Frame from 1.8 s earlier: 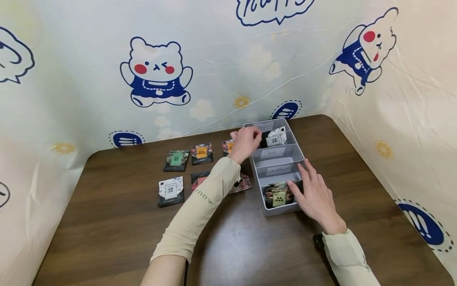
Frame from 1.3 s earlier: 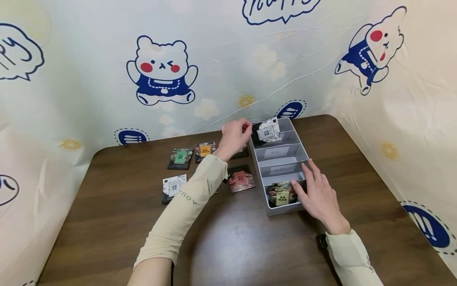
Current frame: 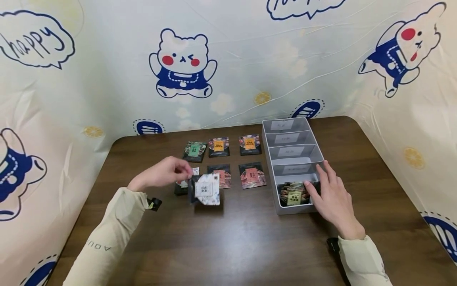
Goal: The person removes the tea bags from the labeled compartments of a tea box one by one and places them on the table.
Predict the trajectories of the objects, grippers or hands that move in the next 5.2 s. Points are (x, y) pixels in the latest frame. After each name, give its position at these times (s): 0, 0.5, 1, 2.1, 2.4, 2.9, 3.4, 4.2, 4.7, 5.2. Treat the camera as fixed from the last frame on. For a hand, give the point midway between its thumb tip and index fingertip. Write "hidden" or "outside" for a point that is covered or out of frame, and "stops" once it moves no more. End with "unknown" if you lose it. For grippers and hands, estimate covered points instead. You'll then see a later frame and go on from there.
white and black tea bag: (206, 189) (187, 204) (182, 211) (181, 222) stops
left hand: (183, 176) (164, 197) (163, 202) (163, 205) (165, 201) (194, 168) (236, 163) (282, 183) stops

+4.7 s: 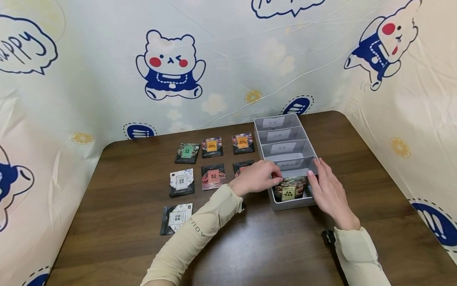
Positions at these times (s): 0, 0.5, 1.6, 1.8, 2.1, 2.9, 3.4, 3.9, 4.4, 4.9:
black tea bag with pale green label: (290, 183) (290, 182) (290, 181) (289, 180) (288, 176) (283, 168) (272, 169) (241, 179) (214, 197) (211, 203)
left hand: (276, 180) (276, 180) (274, 177) (273, 175) (270, 170) (264, 161) (254, 158) (222, 168) (195, 186) (193, 193)

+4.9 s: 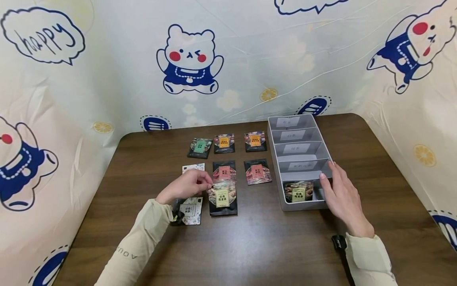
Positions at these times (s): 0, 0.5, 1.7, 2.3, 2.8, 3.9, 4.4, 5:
left hand: (204, 187) (205, 194) (206, 193) (213, 191) (235, 185) (282, 186) (283, 188) (286, 195)

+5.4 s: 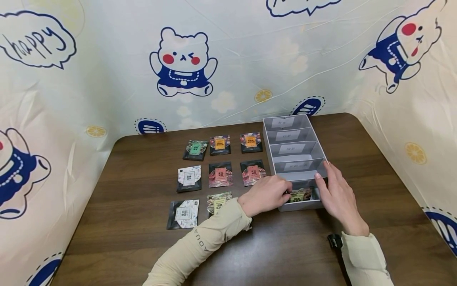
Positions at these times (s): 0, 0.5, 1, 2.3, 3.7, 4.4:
black tea bag with pale green label: (300, 195) (300, 195) (299, 192) (264, 171) (258, 202) (259, 209)
left hand: (283, 196) (283, 194) (283, 189) (244, 166) (242, 192) (243, 200)

